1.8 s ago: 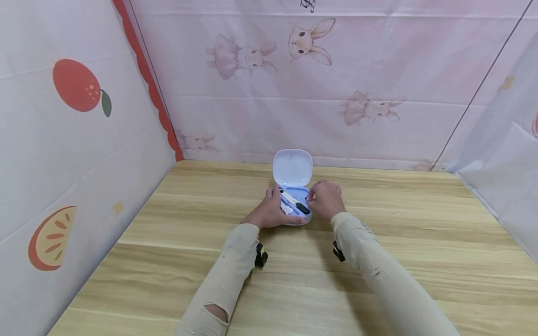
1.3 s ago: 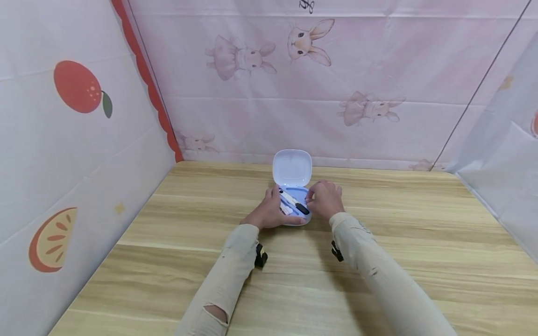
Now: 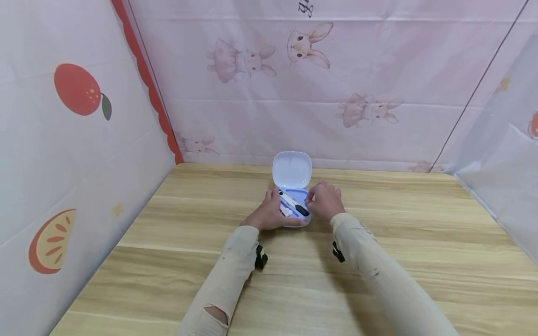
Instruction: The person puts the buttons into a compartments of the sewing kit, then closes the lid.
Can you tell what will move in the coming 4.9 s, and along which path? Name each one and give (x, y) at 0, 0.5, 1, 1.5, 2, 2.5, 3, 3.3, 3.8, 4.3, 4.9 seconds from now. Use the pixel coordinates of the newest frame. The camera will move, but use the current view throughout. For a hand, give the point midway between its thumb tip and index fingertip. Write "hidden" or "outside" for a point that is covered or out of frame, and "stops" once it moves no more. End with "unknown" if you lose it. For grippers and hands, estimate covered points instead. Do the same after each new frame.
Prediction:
right hand: (306, 204) (322, 192) (333, 204) (334, 210) (333, 211) (334, 213) (336, 212) (334, 211) (336, 213) stops

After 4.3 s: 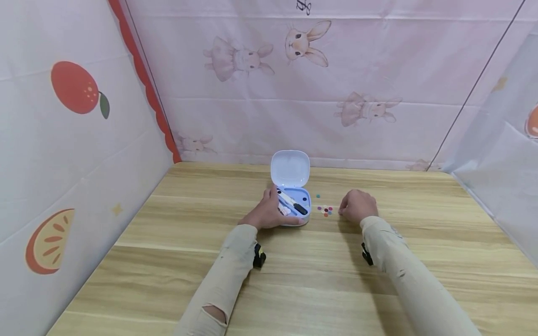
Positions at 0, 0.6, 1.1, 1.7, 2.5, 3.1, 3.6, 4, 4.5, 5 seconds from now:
black button: (340, 212) (340, 212) (340, 212) (330, 202) (305, 197) (302, 201) stops
right hand: (336, 211) (337, 212) (339, 210) (328, 203) (303, 200) (301, 203) (300, 203) (309, 198) (326, 208) (328, 211)

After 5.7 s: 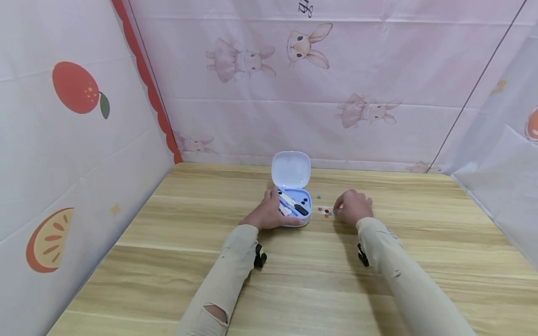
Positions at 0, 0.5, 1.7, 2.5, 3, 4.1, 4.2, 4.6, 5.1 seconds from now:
pink button: (335, 211) (338, 211) (326, 202) (308, 199) stops
right hand: (332, 211) (334, 211) (322, 202) (305, 200) (303, 200) (307, 197) (311, 194) (325, 203) (327, 210)

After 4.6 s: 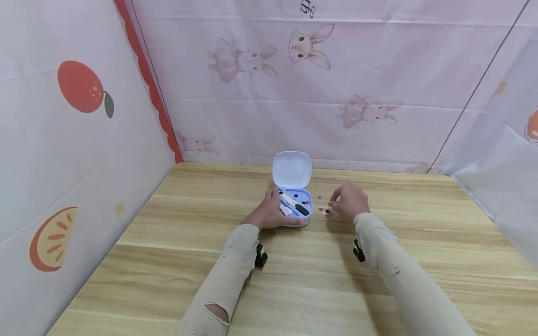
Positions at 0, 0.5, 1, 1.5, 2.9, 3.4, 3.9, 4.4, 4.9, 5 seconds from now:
teal button: (331, 214) (332, 213) (332, 213) (334, 213) (335, 206) (320, 197) (310, 202) stops
right hand: (326, 203) (327, 211) (329, 212) (331, 212) (333, 206) (317, 199) (308, 202) (305, 204) stops

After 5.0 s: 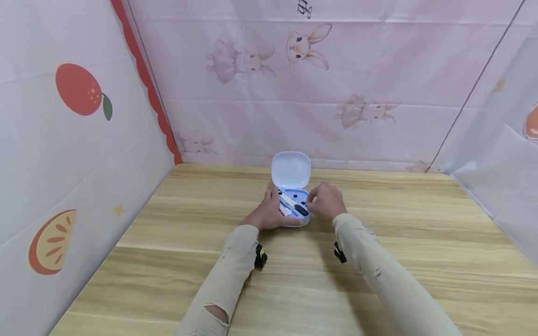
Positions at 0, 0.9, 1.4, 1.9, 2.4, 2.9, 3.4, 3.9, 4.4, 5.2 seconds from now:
orange button: (326, 216) (326, 216) (326, 215) (328, 215) (332, 215) (336, 214) (337, 215) (334, 209) (314, 197) (305, 201)
right hand: (305, 206) (323, 211) (324, 214) (325, 215) (329, 214) (332, 212) (335, 212) (334, 210) (312, 198) (303, 202)

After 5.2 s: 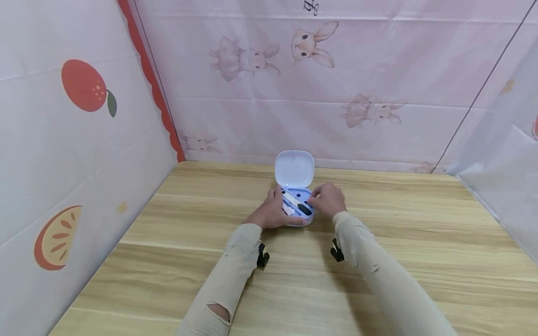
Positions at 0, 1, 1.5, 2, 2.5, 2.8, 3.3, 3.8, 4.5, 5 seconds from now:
dark red button: (330, 211) (330, 211) (330, 211) (331, 213) (332, 213) (336, 213) (338, 213) (339, 212) (327, 199) (313, 200)
right hand: (306, 202) (314, 192) (327, 210) (328, 213) (329, 212) (332, 213) (336, 213) (338, 211) (326, 200) (310, 199)

